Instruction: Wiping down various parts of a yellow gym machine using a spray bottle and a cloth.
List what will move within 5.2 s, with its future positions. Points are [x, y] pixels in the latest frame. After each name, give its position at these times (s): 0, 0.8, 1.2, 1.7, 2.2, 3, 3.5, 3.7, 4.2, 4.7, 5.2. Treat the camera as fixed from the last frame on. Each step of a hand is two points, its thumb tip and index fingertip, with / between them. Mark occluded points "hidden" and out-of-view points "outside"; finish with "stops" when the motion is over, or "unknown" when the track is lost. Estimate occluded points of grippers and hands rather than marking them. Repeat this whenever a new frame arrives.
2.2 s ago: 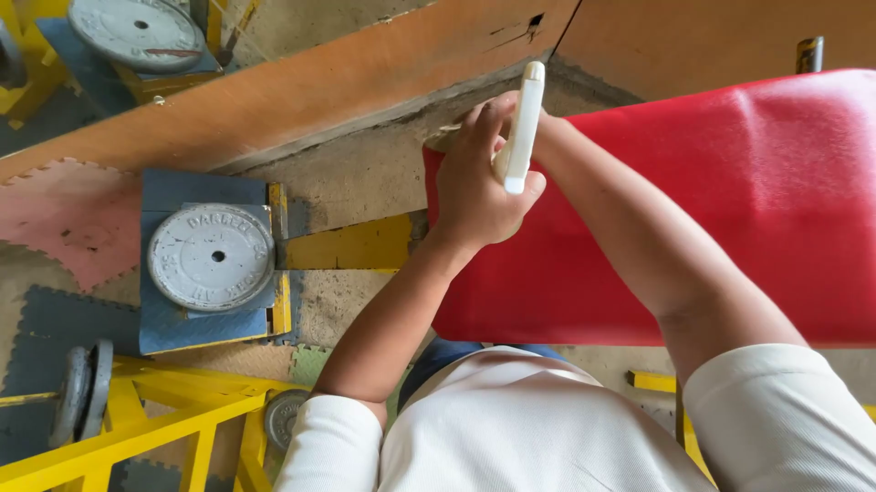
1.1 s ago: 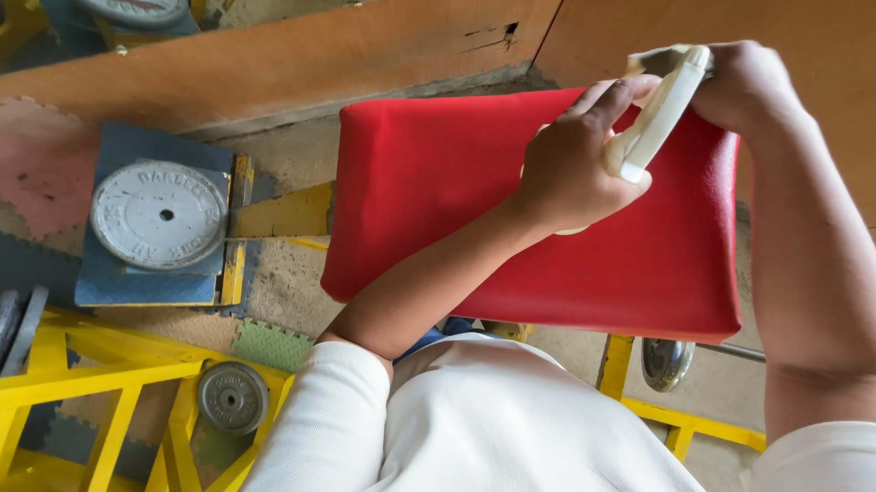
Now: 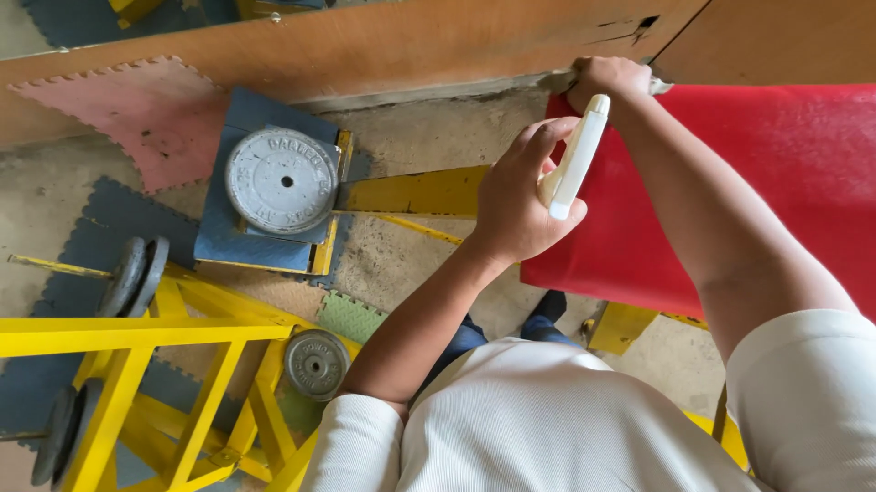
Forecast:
white spray bottle: [564, 178] [549, 232] [555, 273] [617, 299] [705, 277] [822, 230] outside outside outside [751, 184] [553, 236]
beige cleaning cloth: [602, 79] [580, 188] [577, 235] [826, 288] [871, 272] outside outside outside outside [848, 146] [589, 245]
left hand: [575, 199]/[578, 123] [564, 250]/[564, 182] [576, 280]/[581, 224] [637, 301]/[652, 242] [714, 285]/[766, 226] [816, 253]/outside outside outside outside [762, 199]/[789, 127] [570, 239]/[561, 187]
right hand: [577, 87]/[582, 76] [526, 231]/[522, 214] [531, 294]/[514, 257] [736, 311]/[737, 283] [825, 289]/[867, 259] outside outside outside outside [784, 195]/[760, 130] [565, 301]/[543, 278]

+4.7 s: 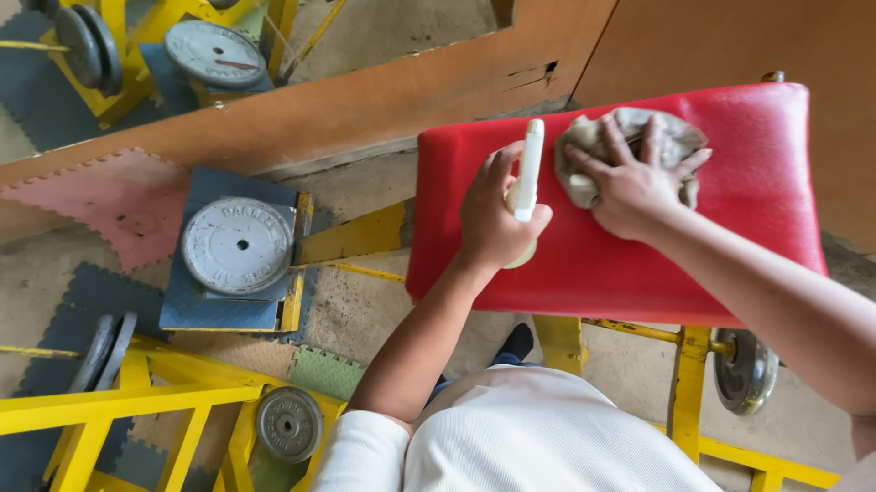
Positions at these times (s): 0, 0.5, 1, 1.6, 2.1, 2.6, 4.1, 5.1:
white spray bottle: [523, 195] [373, 260] [320, 306] [339, 259] [364, 217] [349, 229] [423, 251] [441, 266]
beige cleaning cloth: [630, 154] [450, 267] [418, 238] [427, 278] [423, 151] [429, 188] [466, 152] [471, 169]
left hand: [542, 206]/[526, 147] [395, 261]/[362, 218] [340, 310]/[305, 267] [361, 259]/[327, 216] [381, 212]/[350, 171] [369, 227]/[330, 184] [442, 247]/[417, 197] [461, 273]/[435, 218]
right hand: [598, 201]/[564, 151] [436, 320]/[420, 302] [407, 288]/[421, 274] [418, 304]/[407, 292] [422, 165]/[424, 156] [425, 218]/[415, 206] [434, 193]/[416, 159] [456, 219]/[442, 195]

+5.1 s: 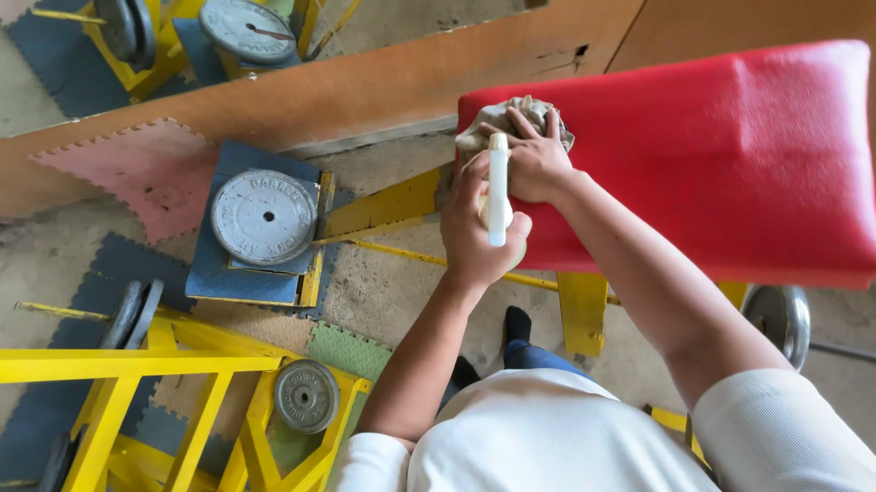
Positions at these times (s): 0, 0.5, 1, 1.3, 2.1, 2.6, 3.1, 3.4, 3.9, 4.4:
white spray bottle: [497, 205] [570, 278] [678, 269] [771, 206] [648, 142] [517, 126] [459, 120] [467, 137] [557, 247] [541, 319]
beige cleaning cloth: [515, 128] [694, 215] [816, 217] [801, 179] [691, 75] [581, 92] [505, 104] [501, 125] [535, 192] [565, 250]
left hand: [514, 214]/[495, 155] [589, 293]/[588, 227] [698, 282]/[722, 215] [783, 223]/[820, 144] [665, 155]/[662, 90] [534, 134]/[519, 74] [474, 129]/[458, 72] [483, 149]/[470, 87] [576, 266]/[574, 196] [566, 332]/[537, 277]
right hand: [497, 179]/[483, 155] [651, 266]/[637, 234] [768, 232]/[779, 203] [803, 233]/[798, 163] [653, 86]/[649, 69] [526, 126]/[521, 80] [464, 135]/[459, 122] [472, 167]/[460, 150] [547, 230]/[528, 219] [584, 277]/[545, 262]

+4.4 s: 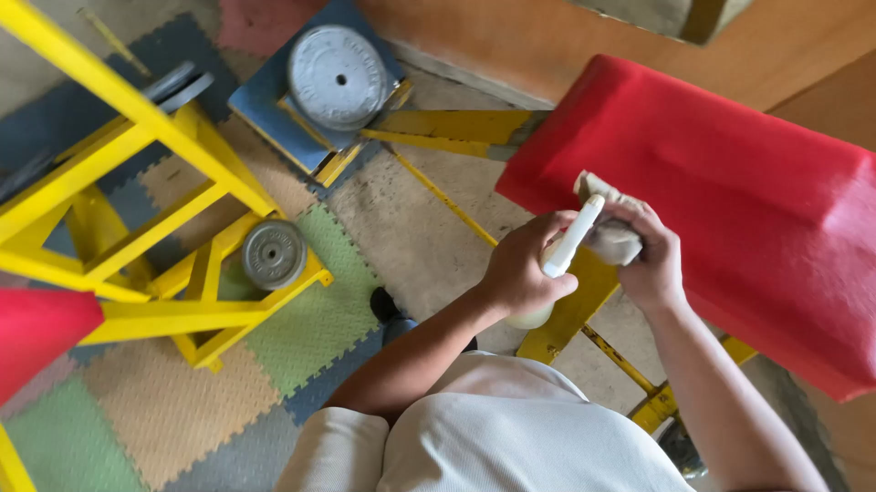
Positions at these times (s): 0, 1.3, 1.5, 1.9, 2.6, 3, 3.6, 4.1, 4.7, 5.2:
white spray bottle: [558, 257] [259, 236] [254, 227] [238, 174] [211, 72] [161, 44] [8, 8] outside outside outside
beige cleaning cloth: [609, 223] [258, 180] [268, 171] [249, 134] [192, 41] [147, 22] outside outside outside outside
left hand: [572, 280]/[580, 218] [271, 246]/[251, 221] [265, 237]/[246, 213] [248, 186]/[232, 165] [225, 79]/[196, 62] [178, 46]/[144, 33] [29, 1]/outside outside outside outside
right hand: [607, 257]/[586, 222] [255, 172]/[252, 170] [264, 169]/[263, 168] [246, 131]/[242, 133] [194, 39]/[198, 46] [146, 17]/[155, 28] outside outside outside outside

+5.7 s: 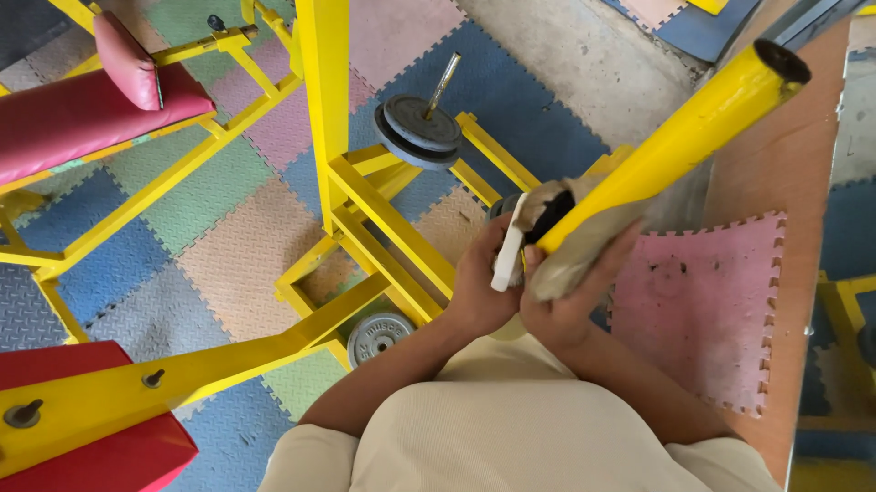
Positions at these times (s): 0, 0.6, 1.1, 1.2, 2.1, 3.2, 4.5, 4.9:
white spray bottle: [508, 262] [486, 262] [479, 272] [472, 267] [489, 250] [501, 219] [522, 197] [519, 198]
beige cleaning cloth: [575, 232] [661, 129] [678, 137] [647, 155] [547, 217] [572, 155] [636, 204] [625, 213]
left hand: [540, 269]/[523, 216] [511, 272]/[508, 207] [504, 289]/[503, 219] [501, 284]/[499, 216] [512, 269]/[502, 210] [521, 236]/[524, 180] [542, 220]/[548, 162] [542, 220]/[544, 162]
right hand: [537, 259]/[639, 227] [575, 165]/[614, 96] [597, 167]/[693, 112] [584, 172]/[651, 116] [551, 235]/[551, 208] [563, 187]/[567, 152] [602, 191]/[606, 180] [583, 210]/[583, 195]

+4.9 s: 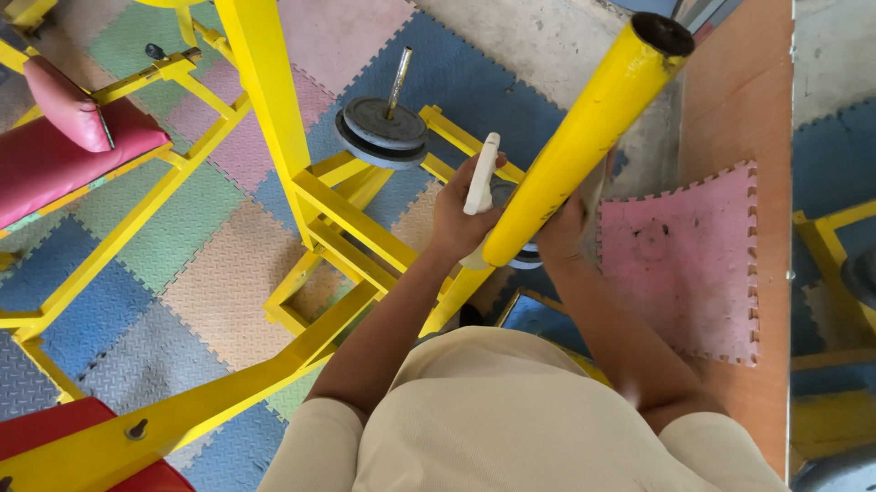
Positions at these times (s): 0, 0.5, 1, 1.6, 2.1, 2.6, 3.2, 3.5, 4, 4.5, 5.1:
white spray bottle: [479, 194] [477, 216] [489, 222] [494, 222] [497, 230] [502, 217] [484, 232] [505, 232] [573, 233] [585, 217] [588, 211]
beige cleaning cloth: [591, 191] [592, 184] [577, 205] [574, 205] [567, 128] [558, 120] [570, 133] [573, 136] [564, 144] [566, 146] [559, 133]
left hand: [505, 213]/[498, 154] [508, 222]/[491, 178] [515, 229]/[503, 185] [516, 233]/[502, 187] [519, 235]/[504, 187] [525, 225]/[508, 181] [510, 232]/[483, 204] [531, 230]/[499, 202] [575, 211]/[528, 220] [582, 195]/[535, 212] [588, 186]/[540, 206]
right hand: [549, 194]/[548, 179] [570, 211]/[555, 189] [559, 228]/[542, 203] [568, 208]/[551, 189] [617, 143]/[596, 125] [566, 97]/[566, 100] [571, 163]/[567, 124] [563, 149]/[553, 129] [584, 174]/[551, 169] [559, 148]/[545, 128] [552, 128]/[533, 148]

